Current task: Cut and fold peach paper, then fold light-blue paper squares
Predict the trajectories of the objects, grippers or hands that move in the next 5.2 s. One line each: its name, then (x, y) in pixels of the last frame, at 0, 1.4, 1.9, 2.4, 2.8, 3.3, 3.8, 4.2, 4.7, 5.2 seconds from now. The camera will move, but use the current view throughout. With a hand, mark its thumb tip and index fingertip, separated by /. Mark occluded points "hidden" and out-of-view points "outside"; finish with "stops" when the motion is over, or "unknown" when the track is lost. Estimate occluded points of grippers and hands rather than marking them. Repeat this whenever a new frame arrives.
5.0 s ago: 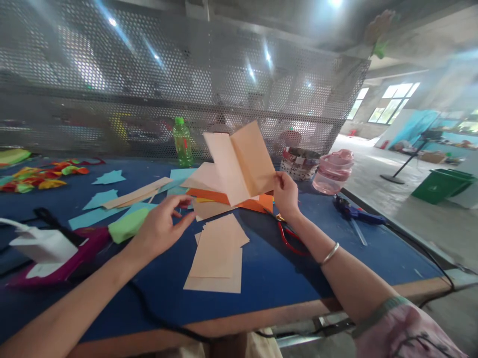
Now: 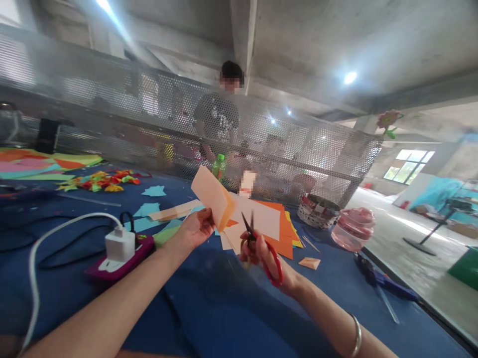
red and yellow scissors: (258, 249) (261, 260) (263, 258) (265, 259) (265, 257) (261, 253) (258, 255) (261, 253) stops
right hand: (252, 241)/(243, 241) (260, 253)/(243, 259) (262, 249)/(243, 255) (264, 248)/(248, 256) (260, 249)/(250, 248) (249, 246)/(253, 251) (253, 249)/(239, 264) (259, 247)/(238, 261) (268, 242)/(245, 264) (265, 242)/(245, 263)

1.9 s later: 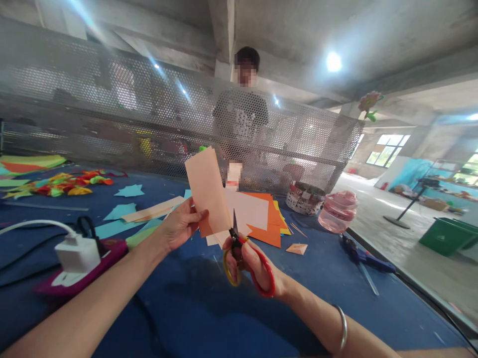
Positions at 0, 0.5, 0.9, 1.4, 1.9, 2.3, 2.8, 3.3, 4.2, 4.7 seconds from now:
left hand: (213, 212)/(208, 198) (215, 212)/(214, 197) (215, 211)/(214, 197) (213, 210)/(211, 197) (213, 210)/(213, 199) (216, 216)/(217, 204) (215, 214)/(215, 202) (211, 209)/(210, 207) (211, 208)/(210, 200) (210, 208)/(206, 207)
right hand: (243, 243)/(225, 251) (244, 242)/(230, 251) (240, 244)/(232, 243) (228, 242)/(236, 246) (233, 244)/(221, 261) (239, 242)/(219, 258) (248, 236)/(227, 260) (246, 236)/(228, 259) (247, 236)/(223, 260) (241, 242)/(223, 269)

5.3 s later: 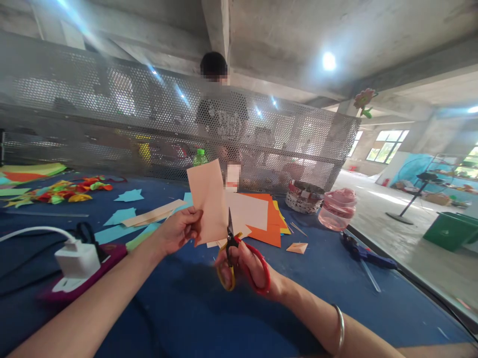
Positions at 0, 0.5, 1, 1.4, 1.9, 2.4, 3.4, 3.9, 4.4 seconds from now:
large peach paper sheet: (208, 201) (205, 197) (209, 201) (207, 199) (207, 199) (208, 199) (213, 204) (218, 207) (219, 211)
red and yellow scissors: (236, 253) (235, 254) (242, 249) (243, 250) (242, 250) (244, 249) (246, 246) stops
left hand: (209, 214)/(206, 216) (209, 211)/(207, 213) (209, 217)/(206, 216) (210, 215)/(205, 213) (212, 216)/(209, 213) (212, 218)/(209, 213) (217, 220)/(213, 219) (219, 222)/(217, 221) (219, 229)/(216, 224)
right hand: (242, 241)/(217, 269) (245, 237)/(216, 272) (239, 239)/(223, 260) (242, 240)/(230, 263) (243, 238)/(229, 265) (243, 239)/(231, 263) (246, 237)/(234, 261) (247, 237)/(240, 264) (250, 235)/(236, 260)

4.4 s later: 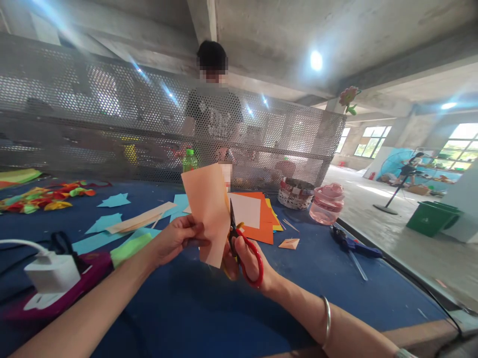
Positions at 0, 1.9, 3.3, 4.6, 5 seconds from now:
large peach paper sheet: (209, 213) (203, 234) (209, 238) (216, 248) (216, 250)
red and yellow scissors: (239, 245) (231, 257) (236, 255) (241, 249) (242, 249)
left hand: (209, 231)/(206, 225) (199, 216)/(195, 215) (204, 223)/(198, 221) (212, 227)/(202, 229) (214, 227)/(207, 229)
right hand: (240, 235)/(227, 261) (230, 253)/(227, 271) (229, 249)/(231, 271) (234, 245)/(234, 258) (235, 242)/(234, 261)

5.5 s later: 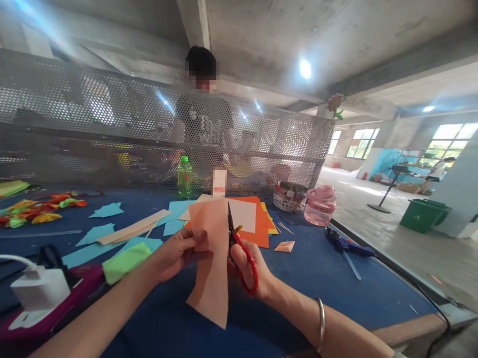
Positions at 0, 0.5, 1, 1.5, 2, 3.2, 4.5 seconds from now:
large peach paper sheet: (211, 259) (212, 259) (213, 262) (209, 263) (210, 267) (220, 246) (226, 220)
red and yellow scissors: (238, 251) (238, 248) (239, 248) (237, 247) (240, 248) (246, 232) (255, 229)
left hand: (211, 236)/(208, 236) (212, 235)/(209, 238) (213, 236)/(210, 238) (211, 235)/(213, 237) (213, 239)/(208, 242) (206, 234)/(207, 234) (189, 225)/(186, 229)
right hand: (232, 245)/(233, 263) (232, 242)/(231, 262) (230, 239)/(232, 261) (224, 243)/(227, 264) (233, 242)/(231, 263) (232, 235)/(241, 243) (239, 224)/(246, 231)

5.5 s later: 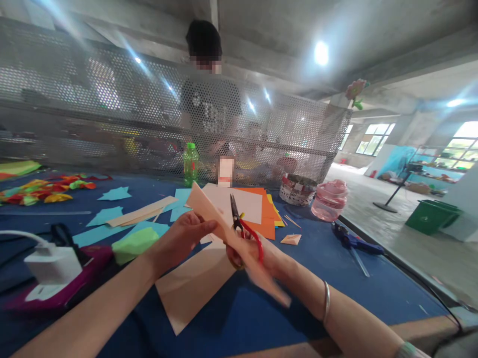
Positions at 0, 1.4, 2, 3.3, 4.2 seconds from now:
large peach paper sheet: (232, 239) (219, 208) (196, 205) (191, 202) (200, 200)
red and yellow scissors: (242, 231) (258, 220) (245, 227) (239, 240) (239, 244)
left hand: (221, 221)/(221, 214) (221, 225)/(225, 215) (186, 203)/(192, 195) (181, 202)/(185, 193) (192, 201)/(190, 196)
right hand: (233, 238)/(231, 246) (243, 217)/(250, 230) (242, 222)/(225, 236) (250, 224)/(229, 267) (240, 242)/(223, 267)

